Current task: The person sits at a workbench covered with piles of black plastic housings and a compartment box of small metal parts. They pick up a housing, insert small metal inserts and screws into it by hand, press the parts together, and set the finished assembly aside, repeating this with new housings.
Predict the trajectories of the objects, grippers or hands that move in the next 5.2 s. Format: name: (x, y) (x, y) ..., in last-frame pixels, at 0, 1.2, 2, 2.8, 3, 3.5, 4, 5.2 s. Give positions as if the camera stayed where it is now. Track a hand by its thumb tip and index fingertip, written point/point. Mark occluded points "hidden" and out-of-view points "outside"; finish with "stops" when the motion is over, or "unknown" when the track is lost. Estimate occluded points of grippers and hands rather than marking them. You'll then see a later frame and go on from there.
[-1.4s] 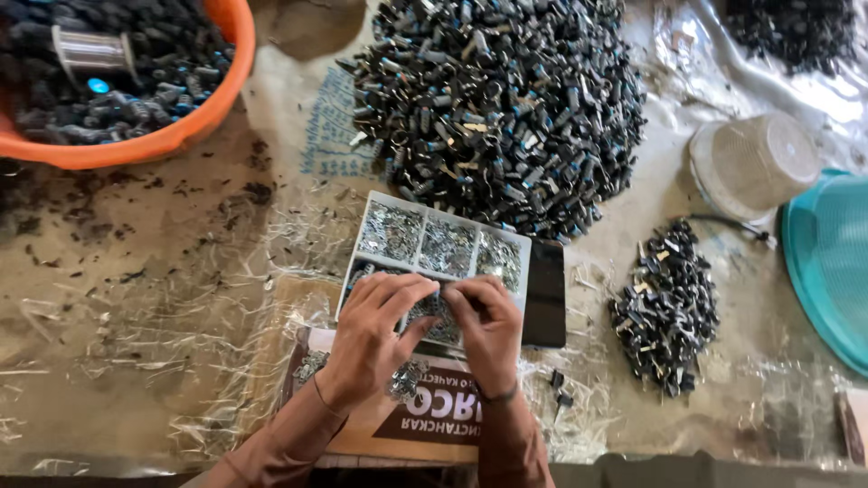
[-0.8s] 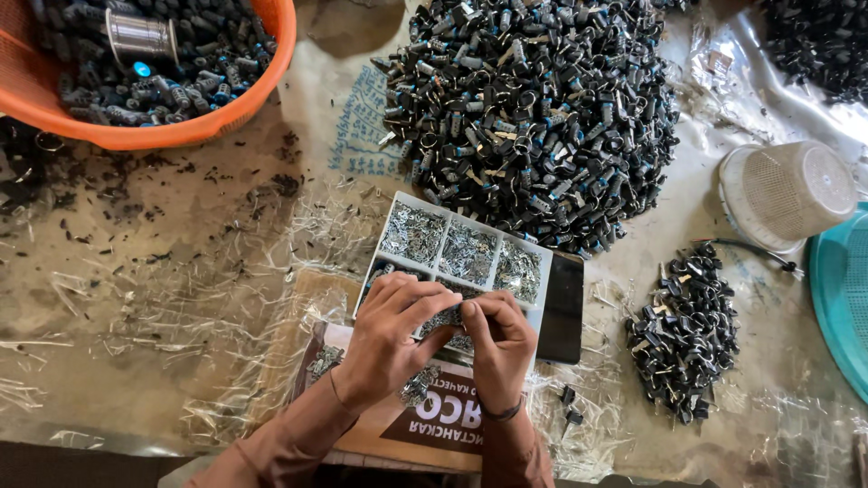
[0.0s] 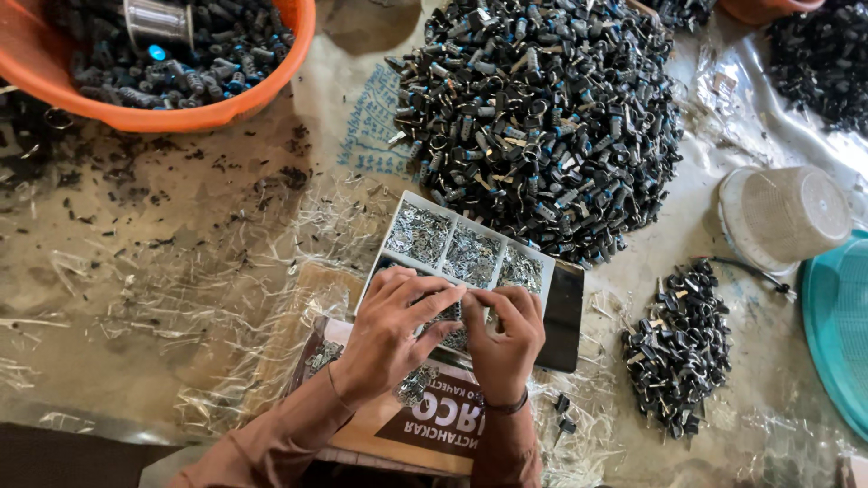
grey lock cylinder with blue end: (458, 308) (457, 312) (452, 313) (455, 317) (456, 319) (454, 335) (459, 331) hidden
left hand: (453, 327)/(458, 288) (451, 324)/(459, 296) (445, 325)/(454, 297) (452, 331)/(460, 300) (451, 330)/(462, 300) (447, 344)/(456, 316) stops
right hand: (469, 298)/(475, 294) (473, 314)/(466, 316) (462, 320)/(460, 315) (466, 325)/(467, 320) (462, 325)/(467, 320) (446, 320)/(459, 310) (467, 327)/(471, 327) (460, 334)/(464, 328)

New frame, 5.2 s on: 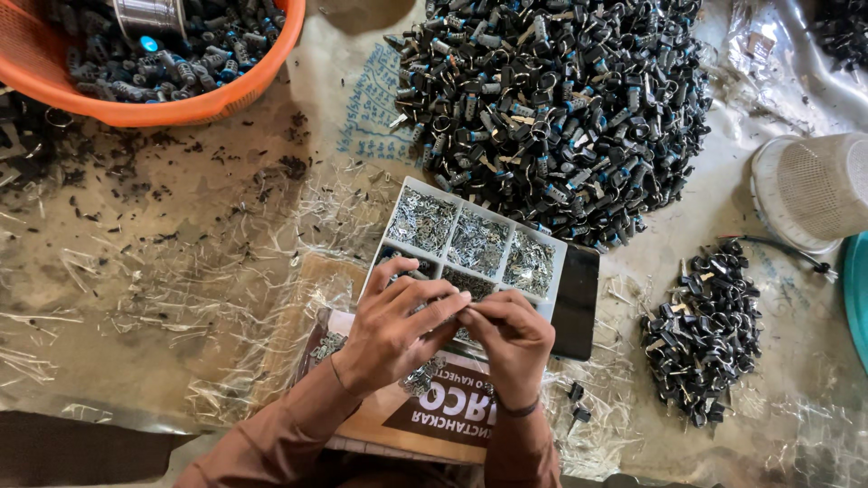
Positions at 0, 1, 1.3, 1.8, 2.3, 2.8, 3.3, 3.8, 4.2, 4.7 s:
grey lock cylinder with blue end: hidden hidden (459, 326) (433, 317) (390, 419) (412, 449) (435, 465) (435, 474) (433, 476) (400, 442)
left hand: (457, 323)/(466, 296) (456, 330)/(459, 301) (465, 345)/(459, 313) (440, 342)/(419, 297) (395, 438)/(383, 395) (411, 471)/(406, 429) (425, 486)/(435, 445) outside/(439, 453) outside/(434, 458) (396, 458)/(399, 421)
right hand: (468, 313)/(472, 307) (461, 320)/(475, 308) (460, 337)/(469, 315) (428, 434)/(443, 410) (419, 459)/(455, 414) (431, 467)/(457, 428) (471, 472)/(478, 465) (444, 472)/(451, 469) (442, 478)/(448, 450) (427, 465)/(452, 426)

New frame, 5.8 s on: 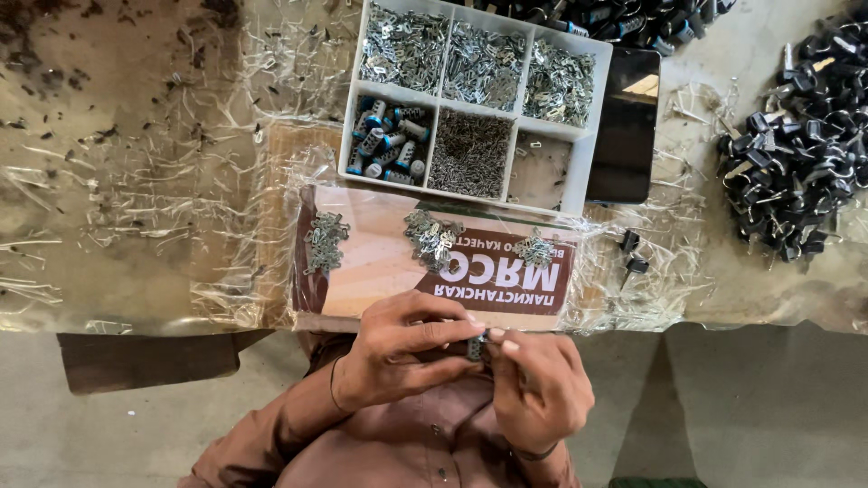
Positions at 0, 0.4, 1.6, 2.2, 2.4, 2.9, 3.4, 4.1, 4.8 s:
grey lock cylinder with blue end: (476, 347) (477, 349) (364, 322) (491, 354) (493, 354) (492, 352) (482, 346) (424, 331) (484, 357)
left hand: (464, 365)/(475, 327) (468, 366)/(482, 329) (374, 342)/(348, 301) (477, 373)/(488, 332) (482, 377)/(493, 332) (476, 368)/(493, 332) (473, 360)/(483, 328) (423, 351)/(417, 308) (470, 374)/(484, 336)
right hand: (493, 341)/(513, 342) (493, 342)/(511, 349) (435, 342)/(428, 329) (515, 358)/(531, 362) (509, 356)/(525, 360) (498, 356)/(505, 348) (497, 353)/(502, 339) (461, 347)/(471, 309) (499, 363)/(508, 358)

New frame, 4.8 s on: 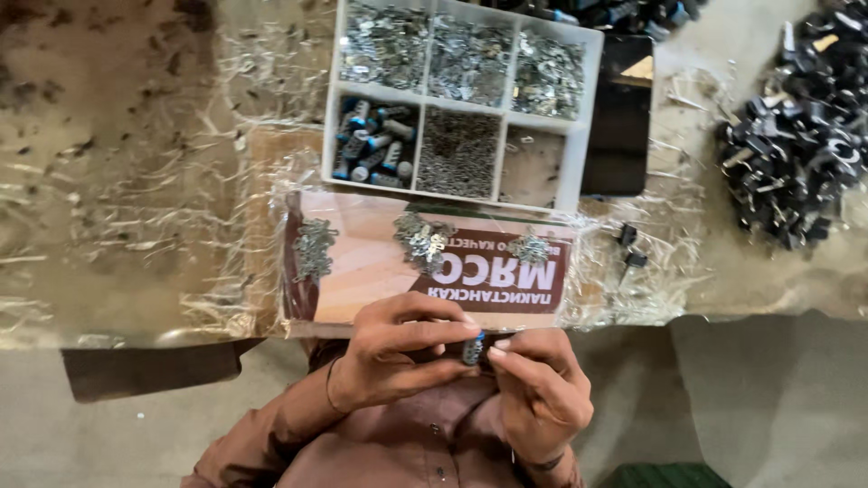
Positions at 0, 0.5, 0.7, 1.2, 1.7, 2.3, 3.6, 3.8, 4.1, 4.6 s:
grey lock cylinder with blue end: (472, 348) (470, 346) (474, 354) (411, 328) (470, 356) (476, 355) (454, 343) (461, 345) (477, 355) (476, 357)
left hand: (459, 366)/(471, 327) (461, 363)/(472, 329) (460, 368)/(474, 338) (411, 352)/(403, 308) (459, 374)/(467, 336) (463, 370)/(474, 337) (450, 366)/(451, 324) (457, 369)/(460, 325) (469, 376)/(474, 333) (470, 384)/(474, 337)
right hand: (489, 354)/(497, 349) (490, 349)/(505, 349) (489, 356)/(502, 335) (438, 329)/(453, 290) (499, 351)/(510, 350) (489, 363)/(489, 361) (467, 338)/(470, 301) (477, 364)/(481, 352) (502, 364)/(516, 361) (493, 363)/(502, 359)

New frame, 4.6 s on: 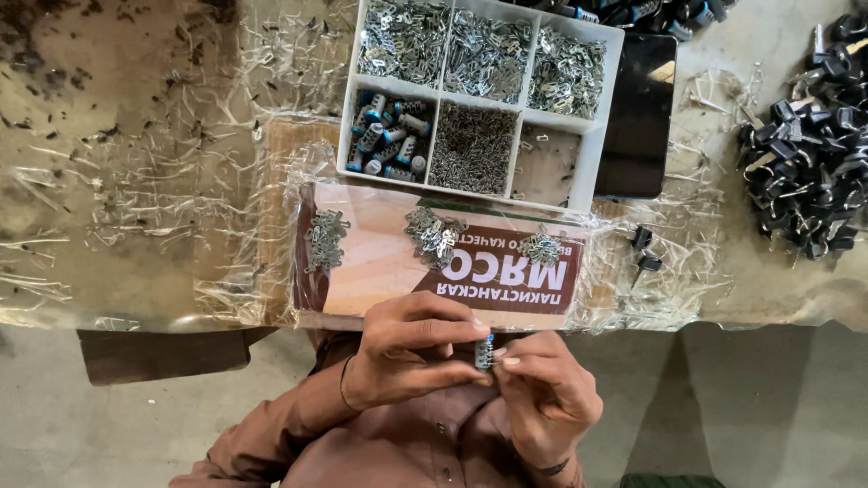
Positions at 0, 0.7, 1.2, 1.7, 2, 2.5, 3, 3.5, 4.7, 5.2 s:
grey lock cylinder with blue end: (484, 351) (501, 342) (481, 314) (478, 326) (469, 333) (468, 336) hidden hidden hidden hidden
black-headed keys on a ring: (646, 251) (646, 251) (651, 271) (526, 334) (494, 330) (496, 346) hidden hidden hidden hidden
left hand: (477, 378)/(482, 330) (468, 350)/(496, 332) (471, 322)/(486, 299) (470, 331)/(479, 313) (460, 337)/(464, 319) (440, 335)/(435, 317) (403, 294)/(391, 281) (408, 284)/(396, 269) (369, 146)/(379, 123) (537, 375)/(559, 321)
right hand: (501, 358)/(510, 355) (499, 355)/(512, 332) (633, 266)/(656, 257) (525, 338)/(534, 322) (488, 333)/(493, 319) (494, 341)/(501, 327) (637, 226)/(643, 147) (802, 36)/(830, 40) (609, 249)/(627, 246) (532, 338)/(543, 305)

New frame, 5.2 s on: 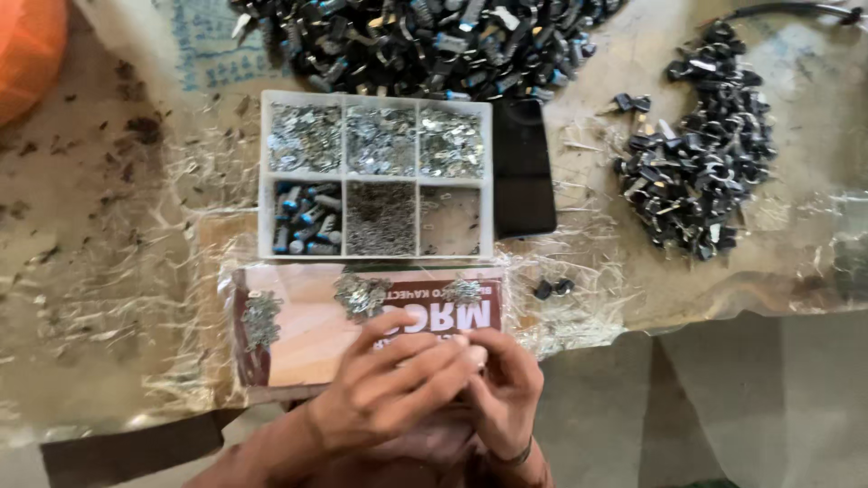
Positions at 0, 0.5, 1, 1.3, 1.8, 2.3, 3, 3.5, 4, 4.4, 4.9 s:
grey lock cylinder with blue end: (479, 361) (453, 332) (363, 252) (364, 228) (372, 232) (375, 232) (367, 228) stops
left hand: (456, 408)/(467, 356) (428, 338)/(438, 313) (376, 261)/(358, 221) (366, 244)/(358, 197) (373, 254)/(359, 211) (378, 254)/(362, 213) (372, 245)/(351, 208) (374, 249)/(351, 206) (374, 248)/(360, 211) (371, 245)/(355, 213) (373, 247)/(350, 210)
right hand: (467, 372)/(475, 340) (467, 344)/(465, 322) (427, 252)/(438, 233) (387, 200)/(391, 189) (398, 236)/(400, 230) (408, 235)/(405, 226) (395, 215)/(390, 189) (388, 218)/(390, 215) (399, 231)/(398, 222) (394, 206)/(397, 192) (396, 228)/(396, 228)

